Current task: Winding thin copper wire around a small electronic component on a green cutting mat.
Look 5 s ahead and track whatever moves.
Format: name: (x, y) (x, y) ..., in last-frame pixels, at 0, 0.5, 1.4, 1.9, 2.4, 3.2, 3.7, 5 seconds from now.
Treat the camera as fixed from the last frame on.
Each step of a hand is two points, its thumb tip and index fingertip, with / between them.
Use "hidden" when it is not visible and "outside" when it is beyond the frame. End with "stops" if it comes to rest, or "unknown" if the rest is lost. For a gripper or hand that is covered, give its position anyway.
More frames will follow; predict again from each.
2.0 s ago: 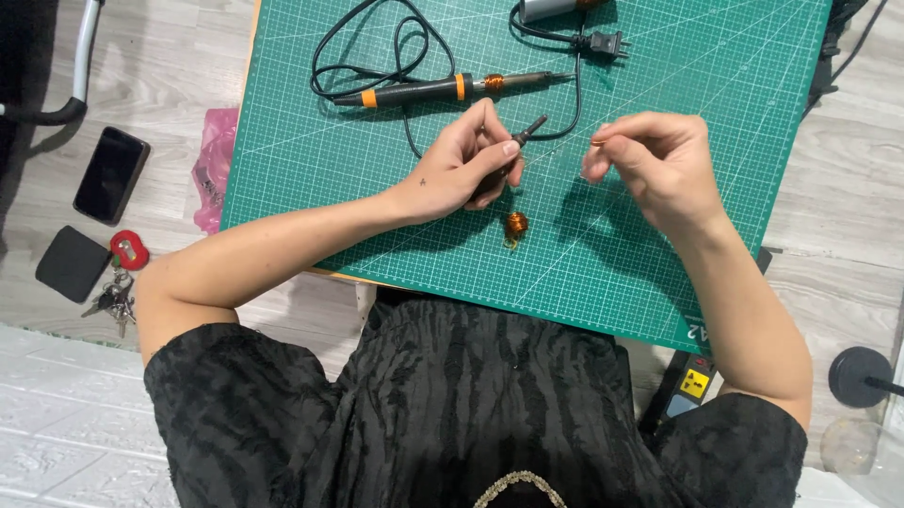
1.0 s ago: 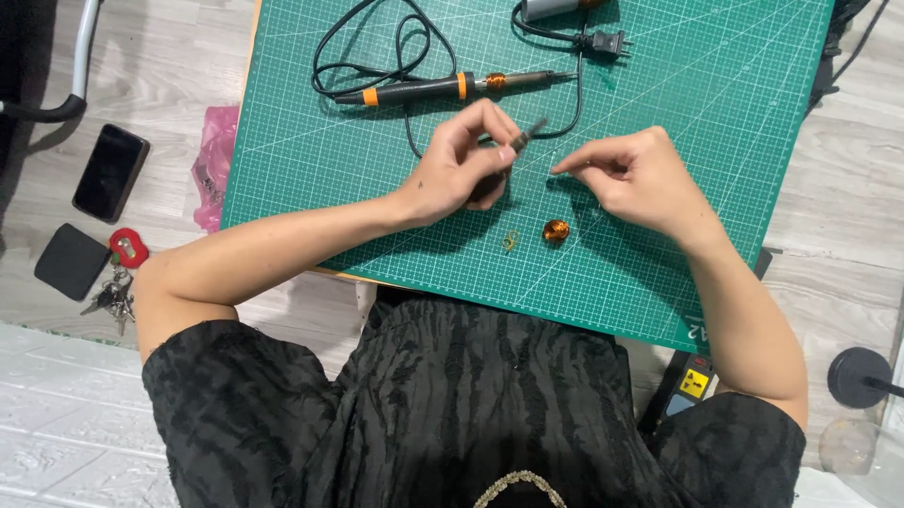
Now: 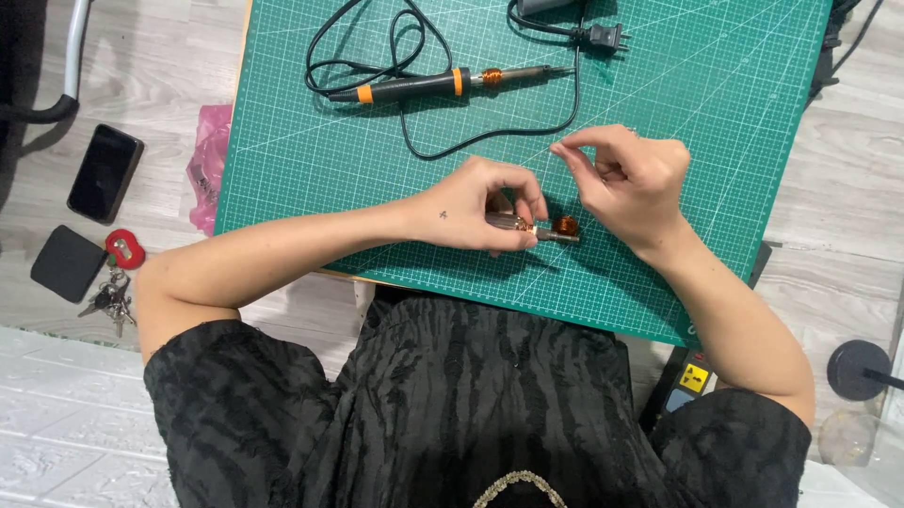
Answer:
brown-handled pointed tool: (517, 226) (515, 203) (497, 137) (520, 209) (518, 211) (507, 158) (503, 156) (517, 204)
thin copper wire strand: (547, 164) (564, 168) (541, 175) (543, 167) (541, 173) (535, 184) (543, 174) (540, 194)
left hand: (531, 245)/(538, 227) (529, 214)/(527, 199) (502, 145)/(494, 133) (525, 220)/(540, 208) (526, 224)/(535, 209) (505, 160)/(516, 145) (504, 158)/(512, 145) (529, 213)/(535, 199)
right hand: (568, 138)/(563, 139) (589, 145)/(587, 151) (565, 186)/(554, 187) (567, 162)/(547, 154) (557, 151)/(560, 154) (549, 185)/(546, 192) (562, 176)/(567, 185) (547, 178)/(556, 189)

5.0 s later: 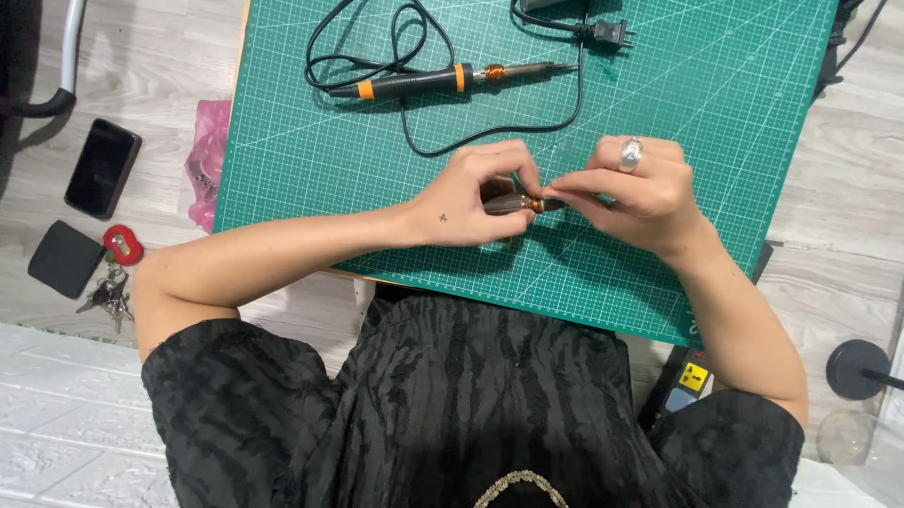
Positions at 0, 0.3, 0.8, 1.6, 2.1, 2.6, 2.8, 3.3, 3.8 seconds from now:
brown-handled pointed tool: (520, 203) (515, 175) (520, 190) (523, 203) (512, 160) (527, 197) (528, 196) (524, 191) (521, 181)
thin copper wire strand: (542, 193) (535, 190) (537, 179) (540, 197) (532, 165) (549, 173) (551, 168) (545, 177) (538, 176)
left hand: (531, 212)/(537, 199) (516, 178)/(526, 170) (525, 191)/(537, 182) (537, 215)/(541, 194) (528, 169)/(528, 147) (533, 212)/(549, 193) (529, 220)/(557, 170) (523, 206)/(549, 167) (523, 189)/(538, 169)
right hand: (551, 177)/(559, 188) (541, 182)/(547, 195) (550, 178)/(543, 180) (543, 189)/(561, 197) (560, 169)/(544, 176) (560, 149)/(564, 158) (560, 154)/(564, 152) (551, 164)/(567, 174) (548, 167)/(559, 178)

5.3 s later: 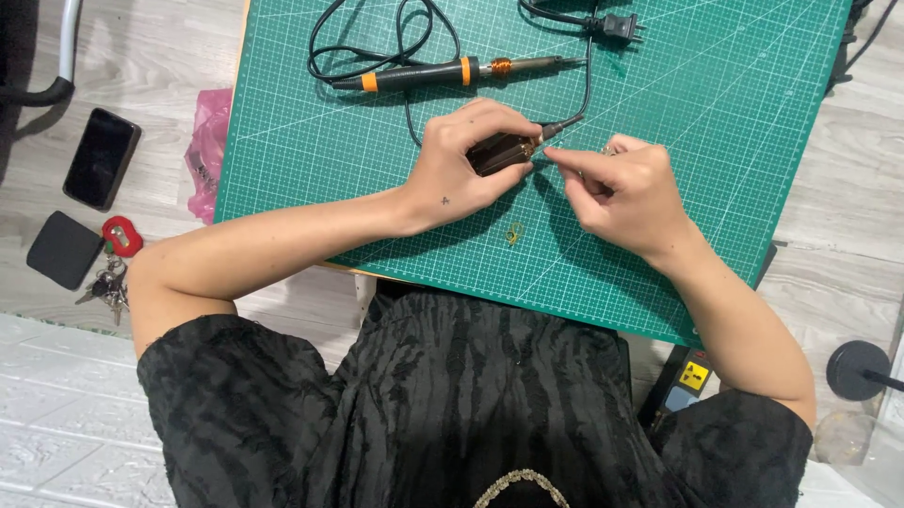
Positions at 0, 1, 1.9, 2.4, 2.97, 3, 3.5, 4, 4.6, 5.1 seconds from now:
brown-handled pointed tool: (520, 147) (531, 198) (520, 151) (522, 154) (531, 199) (531, 198) (527, 181) (523, 165) (518, 156) (519, 153)
thin copper wire strand: (540, 148) (555, 178) (541, 150) (543, 152) (553, 179) (550, 179) (550, 175) (542, 162) (539, 155) (544, 152)
left hand: (526, 159)/(540, 132) (529, 212)/(556, 175) (530, 163)/(537, 134) (533, 166)/(540, 137) (530, 213)/(553, 177) (528, 214)/(553, 171) (531, 191)/(547, 163) (531, 174)/(547, 150) (535, 169)/(541, 136) (534, 169)/(540, 133)
right hand: (573, 162)/(549, 159) (560, 167)/(574, 159) (571, 157)/(557, 163) (582, 160)/(561, 161) (552, 165)/(562, 163) (550, 168)/(562, 161) (556, 166)/(571, 172) (555, 159)/(558, 171) (551, 167)/(550, 157) (560, 164)/(556, 157)

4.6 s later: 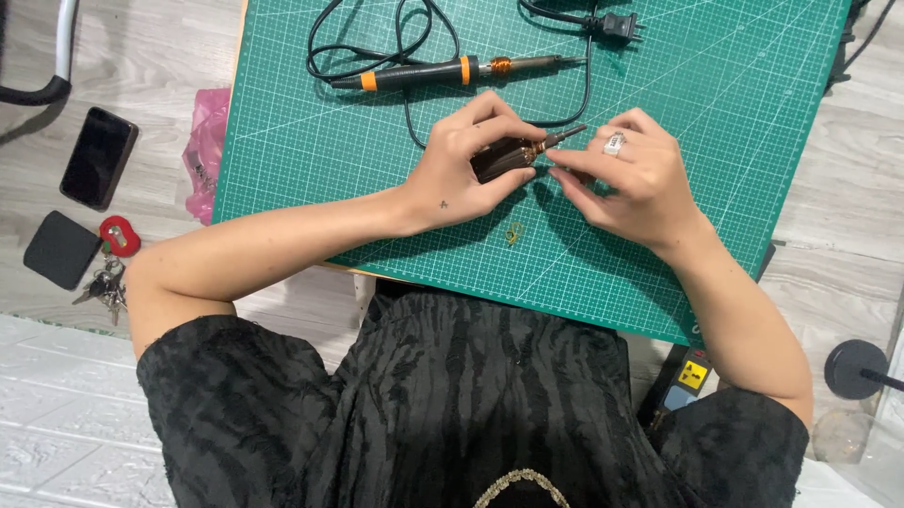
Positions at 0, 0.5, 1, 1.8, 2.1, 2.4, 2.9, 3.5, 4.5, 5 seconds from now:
brown-handled pointed tool: (520, 155) (520, 152) (521, 148) (526, 174) (525, 174) (516, 155) (511, 131) (528, 135) stops
thin copper wire strand: (541, 154) (547, 151) (541, 142) (544, 175) (546, 174) (560, 197) (586, 239) (586, 239) hidden hidden
left hand: (536, 168)/(543, 135) (535, 168)/(541, 132) (530, 168)/(542, 130) (524, 182)/(544, 131) (523, 176)/(546, 132) (512, 160)/(533, 122) (496, 139)/(521, 122) (507, 165)/(537, 163) (514, 172)/(544, 182) (513, 174)/(543, 178)
right hand: (552, 167)/(551, 156) (561, 163)/(558, 156) (637, 108)/(615, 110) (530, 187)/(539, 159) (541, 183)/(544, 166) (565, 162)/(574, 127) (627, 174)/(583, 200) (587, 186)/(570, 176) (573, 209)/(561, 205) (584, 228)/(558, 223)

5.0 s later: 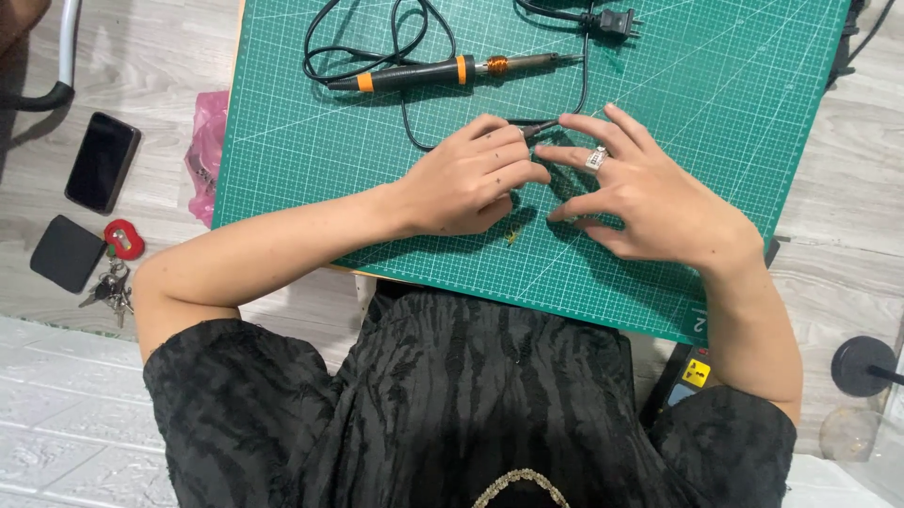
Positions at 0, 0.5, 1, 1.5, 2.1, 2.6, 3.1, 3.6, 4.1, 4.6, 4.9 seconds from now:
thin copper wire strand: hidden (546, 211) (550, 190) (556, 188) (565, 174) (558, 175) (550, 176) (536, 175) (538, 172) (535, 173) (555, 154)
left hand: (508, 173)/(538, 178) (541, 196)/(560, 192) (543, 193)/(541, 187) (540, 201)/(532, 193) (537, 189)/(531, 188) (542, 180)/(534, 184) (539, 178)/(533, 182) (533, 179)/(523, 180) (524, 172)/(525, 179) (525, 166)/(530, 170) (510, 161)/(501, 127)
right hand: (581, 227)/(554, 222) (545, 209)/(547, 201) (550, 198)/(546, 187) (553, 197)/(552, 184) (562, 178)/(569, 170) (568, 176)/(566, 175) (583, 187)/(556, 151) (544, 182)/(537, 158) (568, 172)/(548, 177) (548, 174)/(536, 178) (555, 157)/(555, 152)

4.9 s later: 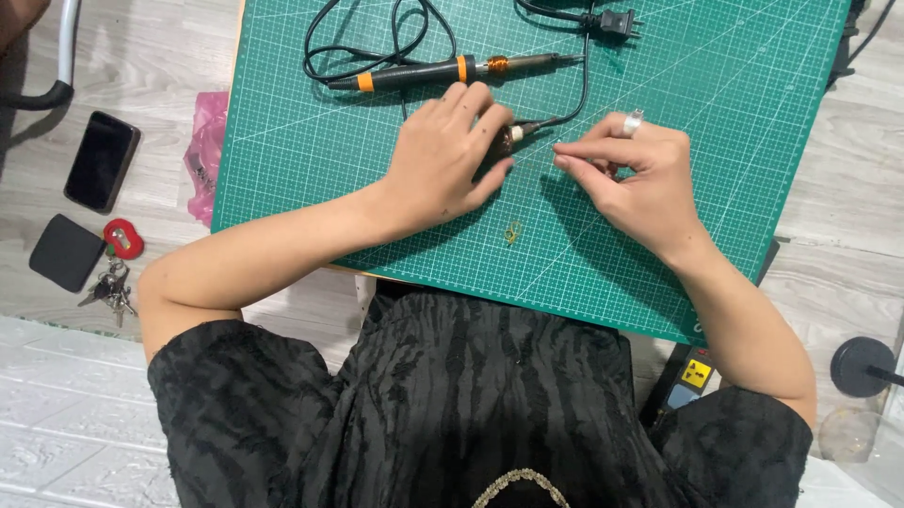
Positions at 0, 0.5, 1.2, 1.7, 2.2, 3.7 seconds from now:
brown-handled pointed tool: (507, 138) (524, 150) (525, 168) (524, 173) (518, 188) (514, 163)
thin copper wire strand: (555, 152) (546, 177) (542, 189) (536, 193) (539, 193) (524, 174)
left hand: (510, 160)/(501, 125) (534, 168)/(541, 140) (533, 168)/(543, 168) (531, 166)/(540, 170) (527, 190)/(535, 185) (525, 163)/(523, 160)
right hand: (555, 156)/(555, 151) (551, 175)/(553, 182) (550, 189)/(553, 198) (547, 193)/(545, 201) (537, 195)/(541, 205) (544, 188)/(532, 183)

